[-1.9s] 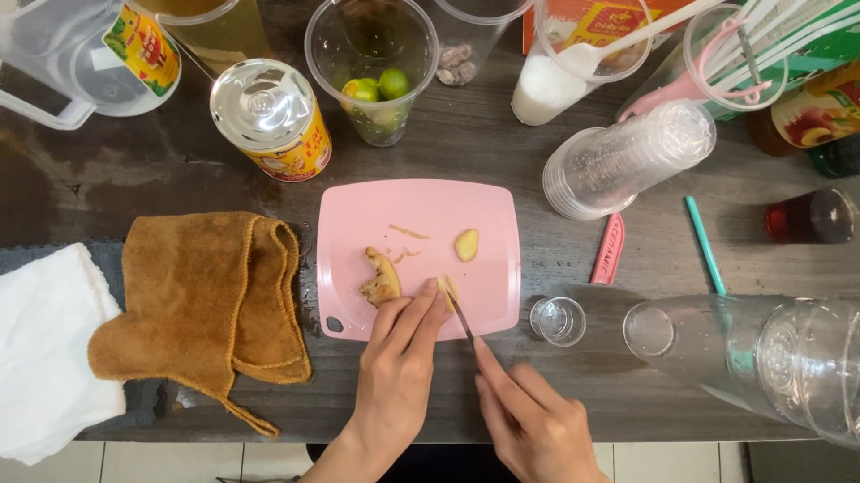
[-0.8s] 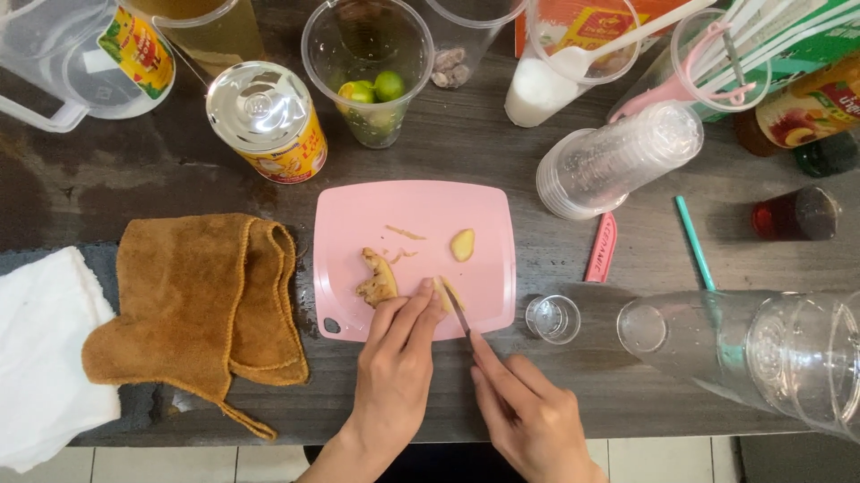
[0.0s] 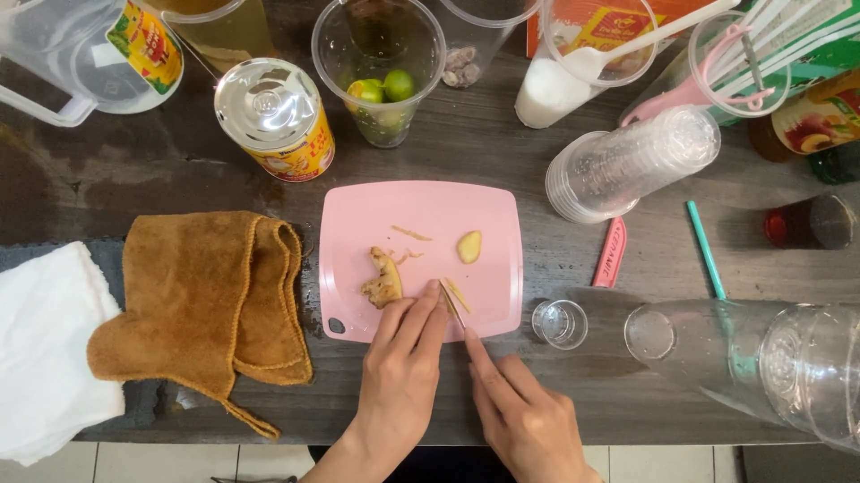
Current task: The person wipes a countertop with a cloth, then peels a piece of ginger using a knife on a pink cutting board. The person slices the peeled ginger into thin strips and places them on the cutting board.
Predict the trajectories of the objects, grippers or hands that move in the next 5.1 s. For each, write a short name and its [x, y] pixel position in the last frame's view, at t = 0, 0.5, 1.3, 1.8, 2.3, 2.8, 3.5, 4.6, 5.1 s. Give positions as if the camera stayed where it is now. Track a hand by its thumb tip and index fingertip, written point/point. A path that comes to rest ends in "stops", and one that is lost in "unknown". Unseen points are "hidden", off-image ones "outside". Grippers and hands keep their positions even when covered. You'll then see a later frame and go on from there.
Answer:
small knife with pink handle: [466, 331] [475, 347] [464, 332] [459, 321] [461, 330] [460, 318] [461, 327] [452, 297] [458, 292]
peeled ginger slice cut into thin strips: [449, 298] [449, 296] [445, 300] [444, 294] [443, 298] [441, 284] [441, 280] [438, 275] [437, 264]
left hand: [426, 319]/[445, 305] [416, 322]/[445, 304] [430, 316]/[441, 299] [417, 325]/[441, 294] [423, 321]/[440, 308] [415, 326]/[444, 297] [409, 331]/[441, 296] [401, 330]/[434, 279] [392, 320]/[432, 265]
right hand: [479, 366]/[470, 333] [496, 394]/[485, 358] [479, 370]/[472, 336] [474, 361]/[464, 321] [473, 373]/[467, 335] [468, 363]/[464, 322] [473, 370]/[467, 332] [463, 335]/[454, 297] [467, 334]/[461, 297]

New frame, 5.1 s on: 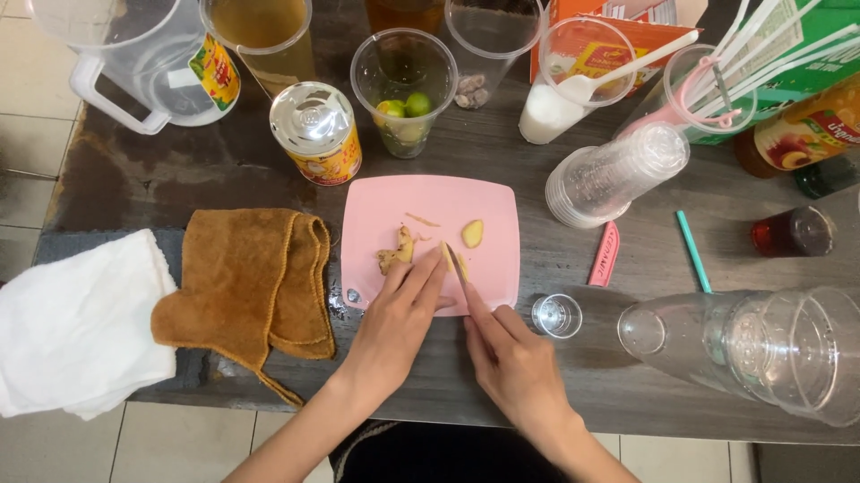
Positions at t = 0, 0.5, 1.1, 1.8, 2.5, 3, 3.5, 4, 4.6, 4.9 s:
small knife with pink handle: [465, 284] [464, 286] [459, 287] [468, 305] [460, 289] [461, 294] [460, 285] [456, 286] [470, 290] [458, 289]
left hand: [406, 311]/[443, 260] [412, 306]/[443, 263] [416, 306]/[442, 261] [426, 306]/[442, 265] [422, 304]/[440, 262] [423, 305]/[440, 260] [400, 311]/[442, 264] [405, 309]/[440, 260] [402, 315]/[440, 261] [408, 308]/[440, 258]
right hand: [472, 323]/[468, 288] [470, 326]/[464, 287] [466, 329]/[460, 284] [476, 355]/[470, 309] [465, 330]/[459, 289] [469, 345]/[464, 297] [466, 325]/[462, 287] [465, 331]/[458, 288] [472, 331]/[471, 293] [462, 331]/[459, 291]

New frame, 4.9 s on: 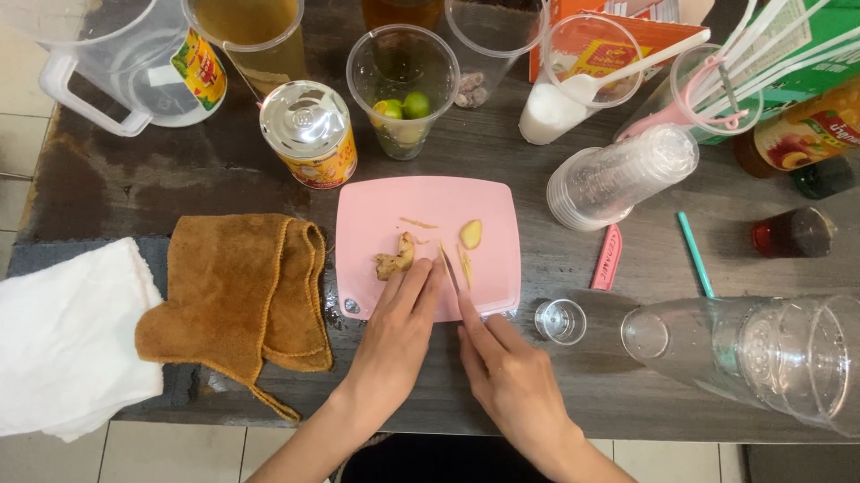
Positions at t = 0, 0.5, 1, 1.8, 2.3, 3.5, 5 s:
small knife with pink handle: [460, 295] [453, 287] [467, 308] [470, 315] [465, 306] [475, 321] [471, 310]
left hand: [408, 315]/[441, 263] [420, 308]/[438, 265] [406, 323]/[437, 263] [409, 292]/[439, 260] [433, 292]/[448, 292] [409, 264]/[423, 270] [392, 302]/[423, 283]
right hand: [464, 338]/[461, 297] [457, 333]/[451, 292] [475, 355]/[467, 309] [492, 361]/[473, 322] [485, 339]/[467, 310] [482, 362]/[479, 331] [475, 350]/[471, 316]

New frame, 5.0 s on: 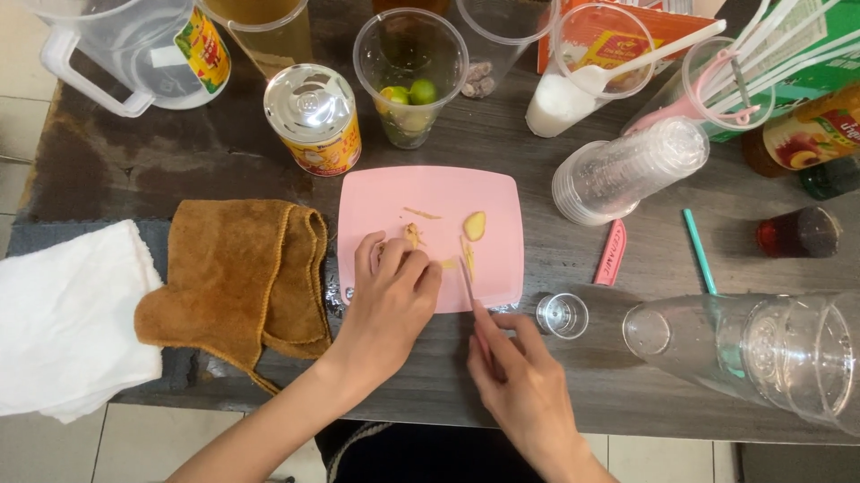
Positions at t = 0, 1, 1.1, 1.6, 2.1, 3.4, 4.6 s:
small knife with pink handle: [474, 302] [463, 295] [466, 298] [467, 299] [460, 298] stops
right hand: [477, 343]/[475, 308] [469, 339]/[462, 298] [474, 343]/[465, 304] [472, 344]/[468, 307] [467, 341]/[462, 304] [459, 345]/[455, 306] [461, 345]/[457, 309]

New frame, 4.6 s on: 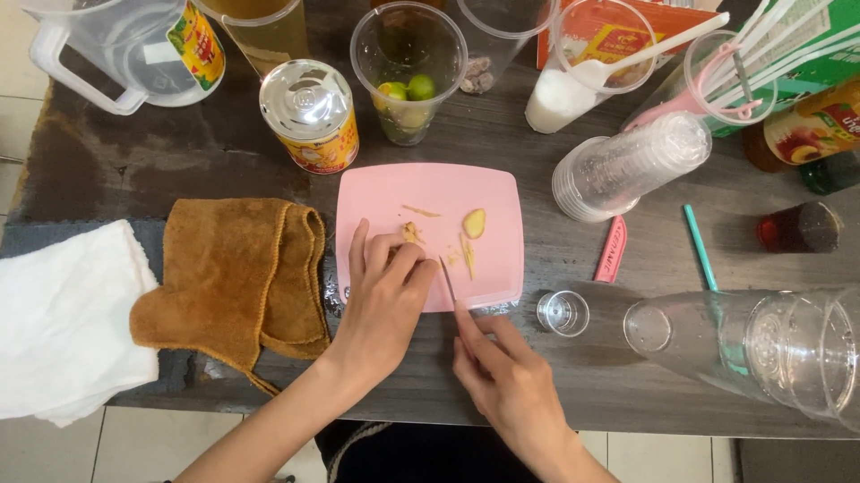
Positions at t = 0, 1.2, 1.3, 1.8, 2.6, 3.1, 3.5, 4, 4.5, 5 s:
left hand: [404, 282]/[425, 278] [395, 291]/[425, 277] [390, 294]/[426, 278] [390, 292]/[420, 275] [387, 297]/[421, 274] [384, 296]/[418, 282] [391, 288]/[420, 280] [389, 291]/[416, 283] [385, 292]/[414, 285] [400, 286]/[417, 279]
right hand: [461, 344]/[457, 308] [454, 341]/[450, 305] [458, 345]/[453, 309] [449, 339]/[443, 302] [447, 337]/[442, 299] [449, 350]/[445, 315] stops

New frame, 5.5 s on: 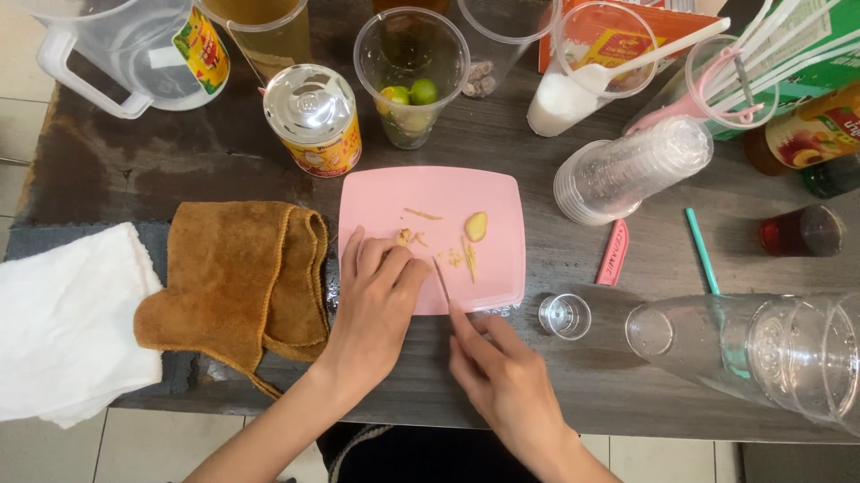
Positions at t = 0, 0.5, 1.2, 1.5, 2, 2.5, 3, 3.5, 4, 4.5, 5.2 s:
small knife with pink handle: [450, 302] [443, 298] [463, 295] [465, 299] [465, 301] [480, 313] [488, 297] [475, 285] [476, 293] [478, 298] [502, 291]
left hand: [395, 287]/[420, 278] [400, 282]/[419, 269] [405, 277]/[423, 283] [415, 280]/[436, 275] [423, 278]/[443, 280] [416, 280]/[434, 270] [416, 283]/[435, 267] [422, 274]/[429, 262] [409, 280]/[442, 253] [424, 275]/[450, 258] [427, 270]/[436, 277]
right hand: [457, 345]/[450, 308] [450, 343]/[442, 303] [483, 325]/[462, 300] [475, 323]/[470, 289] [484, 322]/[465, 303] [500, 338]/[489, 320] [500, 338]/[490, 296] [489, 333]/[475, 288] [493, 346]/[479, 302] [491, 340]/[481, 299] [512, 328]/[512, 286]

